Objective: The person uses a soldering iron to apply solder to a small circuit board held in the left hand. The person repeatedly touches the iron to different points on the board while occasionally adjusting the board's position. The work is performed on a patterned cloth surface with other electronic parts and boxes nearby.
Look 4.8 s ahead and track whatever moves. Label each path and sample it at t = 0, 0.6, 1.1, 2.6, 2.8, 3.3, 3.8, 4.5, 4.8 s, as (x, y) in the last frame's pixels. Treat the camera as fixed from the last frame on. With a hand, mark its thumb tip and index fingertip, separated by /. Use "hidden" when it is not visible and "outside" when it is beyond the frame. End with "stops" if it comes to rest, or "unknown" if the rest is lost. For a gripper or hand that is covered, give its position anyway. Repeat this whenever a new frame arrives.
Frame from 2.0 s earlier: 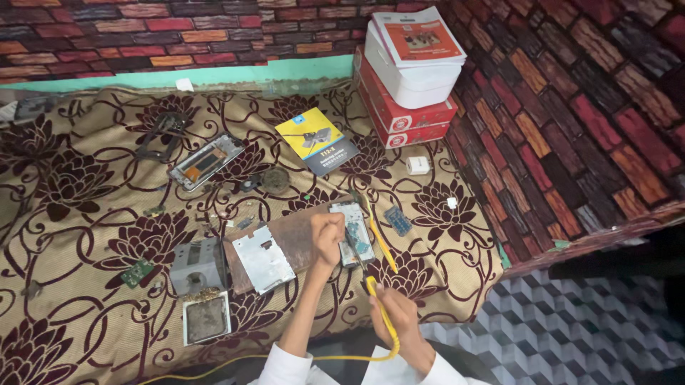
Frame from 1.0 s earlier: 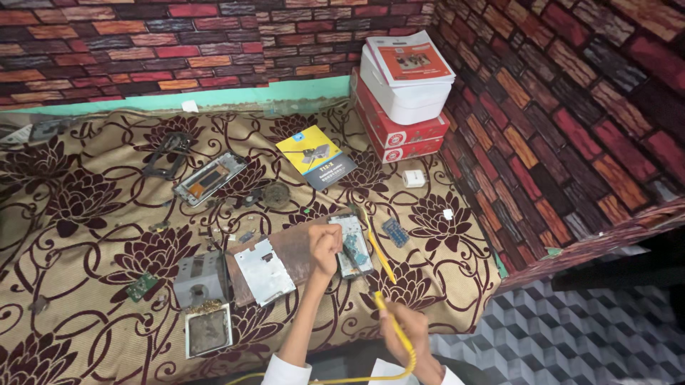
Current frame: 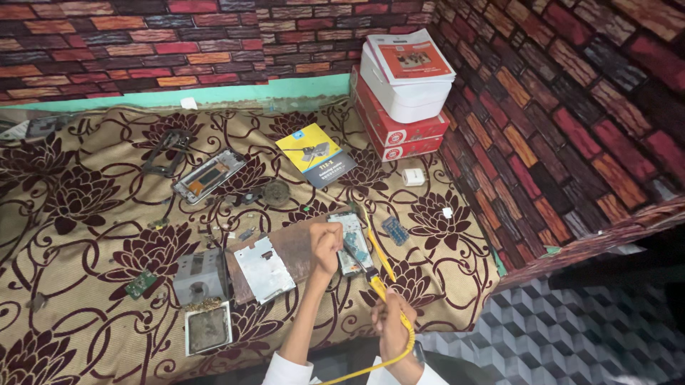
yellow soldering iron: (380, 289) (387, 303) (387, 302) (409, 300) (421, 285) (368, 217) (254, 317) (361, 255) (375, 223)
left hand: (334, 236)/(333, 246) (334, 239)/(334, 251) (332, 240)/(331, 250) (333, 241)/(330, 253) (336, 241)/(333, 253) (344, 238)/(346, 245) (356, 243)/(356, 238) (325, 249)/(325, 252) (312, 344)/(309, 340)
right hand: (390, 275)/(376, 293) (396, 295)/(385, 316) (393, 295)/(382, 312) (419, 296)/(405, 303) (430, 283)/(422, 297) (375, 221)/(375, 226) (261, 328)/(280, 324) (374, 264)/(376, 257) (386, 229)/(390, 233)

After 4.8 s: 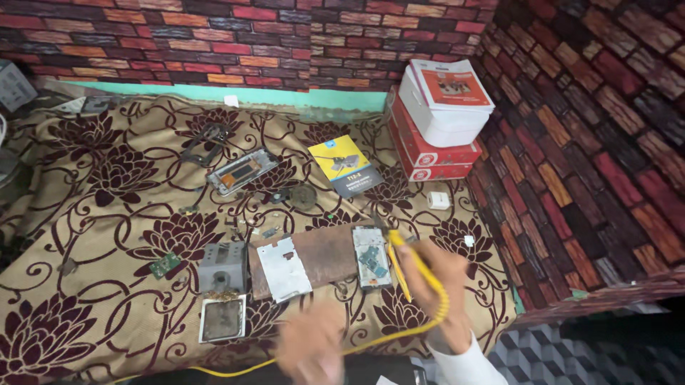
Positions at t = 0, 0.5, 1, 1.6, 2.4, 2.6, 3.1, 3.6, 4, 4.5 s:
yellow soldering iron: (397, 241) (280, 307) (235, 310) (213, 299) (204, 299) stops
green-handled screwdriver: hidden hidden hidden hidden hidden hidden (385, 326) (346, 281) (320, 250) (320, 250)
left hand: (316, 352)/(314, 347) (377, 380)/(372, 375) outside outside/(374, 384) (392, 360)/(398, 341) (406, 364)/(415, 341) (405, 344)/(404, 309) (325, 285)/(341, 244) (357, 281)/(357, 258) (380, 284)/(363, 238)
right hand: (406, 248)/(409, 253) (290, 315)/(305, 315) (234, 331)/(247, 322) (241, 318)/(231, 287) (372, 351)/(375, 337) (376, 345)/(383, 330) (376, 332)/(380, 312) (350, 280)/(342, 261) (407, 284)/(416, 283) (398, 291)/(410, 287)

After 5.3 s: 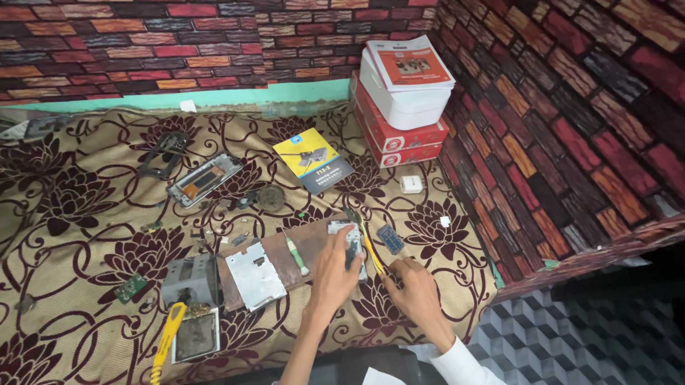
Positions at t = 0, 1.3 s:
small teal circuit board: (352, 250) (325, 255)
long yellow tweezers: (372, 253) (403, 239)
left hand: (362, 259)/(350, 225) (301, 252)/(317, 232)
right hand: (383, 278)/(392, 271) (420, 258)/(410, 249)

